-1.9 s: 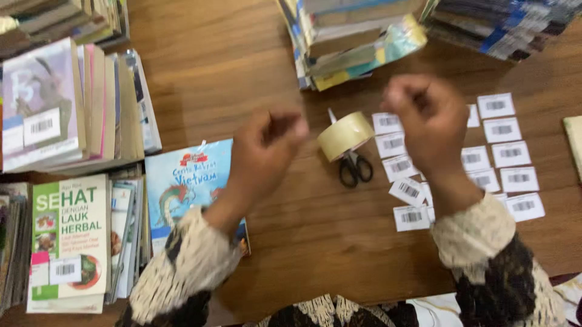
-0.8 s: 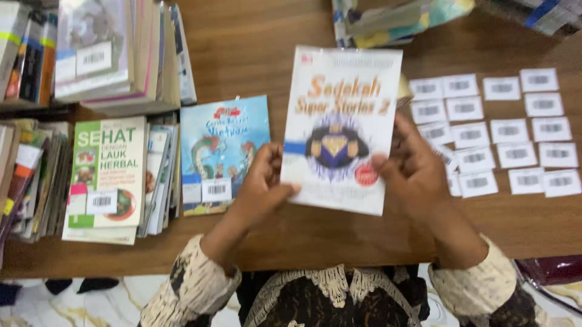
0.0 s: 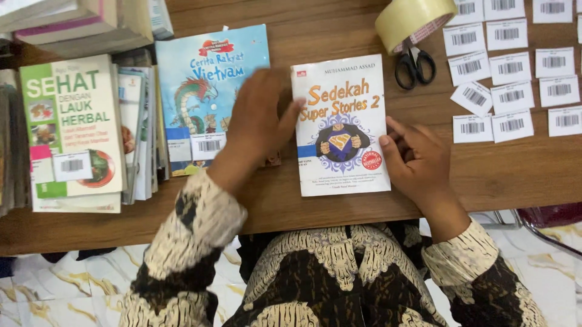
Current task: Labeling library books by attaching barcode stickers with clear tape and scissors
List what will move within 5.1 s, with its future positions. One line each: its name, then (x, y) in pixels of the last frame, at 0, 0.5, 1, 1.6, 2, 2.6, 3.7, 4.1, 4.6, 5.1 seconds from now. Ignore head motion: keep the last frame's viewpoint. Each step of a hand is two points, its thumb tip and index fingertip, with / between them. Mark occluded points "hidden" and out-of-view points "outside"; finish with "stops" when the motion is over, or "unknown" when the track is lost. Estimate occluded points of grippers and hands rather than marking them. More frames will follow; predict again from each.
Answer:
white Sedekah Super Stories 2 book: (341, 126) (343, 137) (342, 143) (345, 146) (345, 145) (351, 141) (362, 151) (349, 146) stops
left hand: (303, 101)/(288, 77) (299, 77)/(297, 77) (297, 78)/(299, 90) (306, 79)/(303, 88) (308, 79)/(304, 89) (313, 81)/(309, 87) (331, 103)/(333, 90) (404, 135)/(408, 105) (525, 107)/(509, 71) (543, 123)/(535, 83)
right hand: (384, 138)/(388, 118) (379, 152)/(387, 134) (375, 155)/(401, 114) (379, 149)/(394, 119) (377, 149)/(394, 119) (384, 147)/(398, 117) (389, 195)/(395, 154) (435, 195)/(426, 156) outside (540, 67)/(544, 67)

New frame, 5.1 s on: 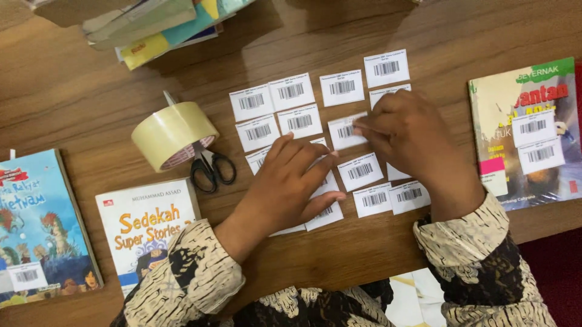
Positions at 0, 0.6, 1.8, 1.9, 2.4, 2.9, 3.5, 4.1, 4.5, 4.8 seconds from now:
white barcode label: (267, 198) (267, 198) (267, 198) (267, 198) (267, 198) (267, 198) (267, 198) (267, 198) (267, 198) (280, 207)
white barcode label: (348, 132) (348, 126) (345, 130) (346, 130) (345, 124) (344, 118) (338, 135) stops
white barcode label: (374, 200) (374, 200) (374, 200) (374, 200) (374, 200) (374, 200) (374, 200) (354, 206) (351, 197) (356, 203)
left hand: (345, 195)/(335, 154) (344, 195)/(331, 157) (342, 198)/(330, 162) (343, 200)/(332, 163) (354, 237)/(343, 181) (357, 228)/(343, 164) (340, 242)/(332, 205) (330, 293)/(321, 252) (326, 293)/(317, 246) (293, 260)/(285, 210)
right hand: (356, 128)/(362, 126) (359, 125)/(358, 121) (354, 131)/(356, 124) (354, 130)/(357, 124) (366, 159)/(365, 140) (357, 127)/(362, 127) (392, 154)/(392, 157) (338, 224)/(341, 212) (340, 212)/(337, 200) (318, 254)/(316, 240)

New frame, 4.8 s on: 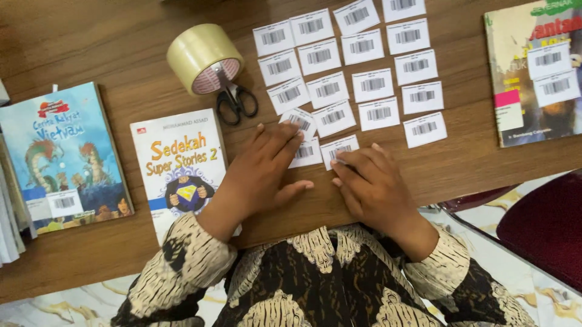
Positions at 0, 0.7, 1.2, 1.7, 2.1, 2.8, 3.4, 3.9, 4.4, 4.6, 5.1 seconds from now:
white barcode label: (425, 129) (421, 123) (386, 145) (381, 148) (385, 140) stops
left hand: (309, 184)/(301, 134) (329, 213)/(325, 171) (354, 205)/(344, 161) (336, 213)/(328, 186) (282, 172)/(271, 136) (280, 136)/(273, 102) (290, 155)/(285, 121) unknown
right hand: (333, 178)/(331, 165) (392, 153)/(396, 139) (375, 166)/(375, 152) (366, 175)/(375, 161) (322, 194)/(334, 162) (304, 161)/(292, 127) (373, 140)/(385, 111) (394, 153)/(408, 133) (400, 154)/(415, 144) (393, 160)/(408, 149) (311, 192)/(316, 168)

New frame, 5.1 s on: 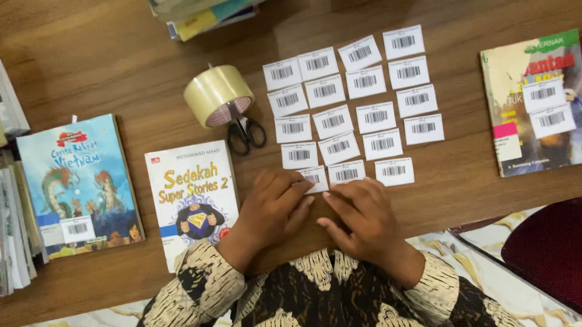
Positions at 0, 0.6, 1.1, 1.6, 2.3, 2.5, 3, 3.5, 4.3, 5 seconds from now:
white Sedekah Super Stories 2 book: (195, 205) (195, 205) (195, 205) (195, 205) (195, 205) (195, 205) (195, 205) (195, 205) (208, 168) (218, 163)
white barcode label: (299, 155) (299, 155) (299, 155) (299, 155) (299, 155) (298, 146) (296, 148) (306, 150) (203, 207) (185, 206)
white barcode label: (293, 128) (293, 128) (293, 128) (293, 128) (293, 123) (277, 119) stops
left hand: (313, 198)/(310, 184) (307, 183)/(299, 165) (304, 183)/(298, 163) (302, 177)/(300, 164) (309, 183)/(295, 159) (309, 184)/(296, 157) (311, 191)/(294, 159) (259, 191)/(259, 170) (163, 161)/(170, 135) (205, 218)/(195, 187)
right hand: (320, 217)/(325, 195) (314, 213)/(322, 183) (312, 212)/(319, 182) (328, 192)/(331, 177) (323, 151)/(323, 137) (321, 151)/(324, 141) (318, 150)/(322, 133) (325, 150)/(321, 131) (235, 202)/(227, 184) (226, 204)/(218, 196)

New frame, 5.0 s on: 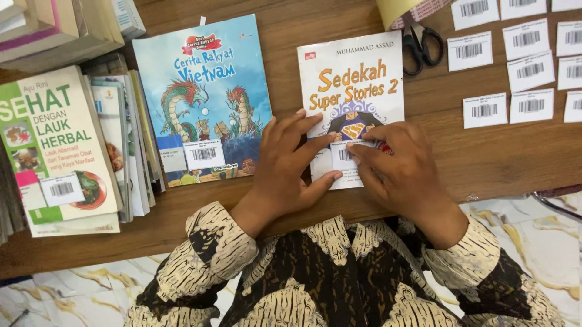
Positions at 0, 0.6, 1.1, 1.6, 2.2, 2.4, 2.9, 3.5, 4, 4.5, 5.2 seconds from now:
roll of clear tape: (411, 8) (411, 8) (411, 8) (411, 8) (411, 8) (411, 8) (411, 8) (411, 8) (411, 8) outside (361, 34)
black-handled scissors: (416, 34) (416, 34) (416, 34) (416, 34) (416, 34) (416, 34) (416, 34) (416, 34) (416, 34) (434, 36) (471, 14)
white barcode label: (351, 154) (349, 156) (350, 156) (349, 155) (348, 155) (350, 154) (351, 151) (352, 152) (366, 154) stops
left hand: (339, 173)/(335, 136) (337, 172)/(333, 144) (339, 169)/(336, 146) (337, 167)/(335, 144) (337, 167)/(334, 145) (338, 166)/(336, 143) (338, 167)/(336, 134) (341, 165)/(339, 136) (365, 127)/(346, 67) (406, 25)/outside (344, 94)/(310, 40)
right hand: (361, 159)/(353, 149) (352, 164)/(353, 144) (351, 167)/(353, 141) (352, 165)/(355, 141) (351, 167)/(356, 140) (351, 165)/(356, 139) (352, 164)/(359, 138) (355, 163)/(361, 136) (420, 102)/(431, 72) (424, 68)/(422, 37) (412, 97)/(430, 8)

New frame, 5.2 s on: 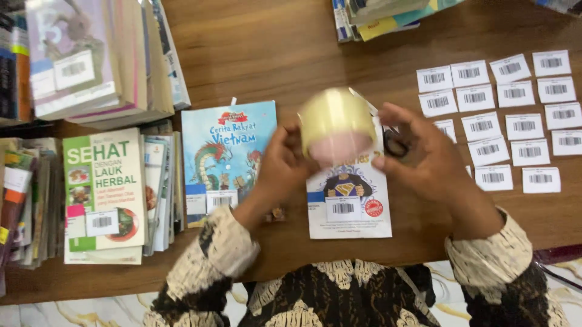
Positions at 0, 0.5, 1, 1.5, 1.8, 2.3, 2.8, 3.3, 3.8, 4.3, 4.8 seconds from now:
roll of clear tape: (337, 125) (352, 159) (342, 163) (345, 167) (356, 153) (359, 151) (358, 152) (360, 152) (364, 149) (363, 151) (355, 158)
left hand: (326, 163)/(304, 126) (348, 209)/(320, 139) (328, 175)/(314, 133) (301, 149)/(328, 142) (349, 192)/(324, 146) (346, 177)/(345, 171) (336, 175)/(328, 152) (332, 171)/(335, 152) (339, 171)/(337, 157) (335, 169)/(333, 168) (335, 169)/(337, 178)
right hand: (373, 168)/(381, 112) (355, 191)/(374, 155) (363, 190)/(362, 155) (356, 202)/(354, 174) (362, 194)/(364, 164) (354, 182)/(358, 166) (353, 183)/(359, 168) (354, 184)/(359, 169) (357, 181)/(365, 164) (354, 183)/(363, 167) (362, 178)/(369, 156)

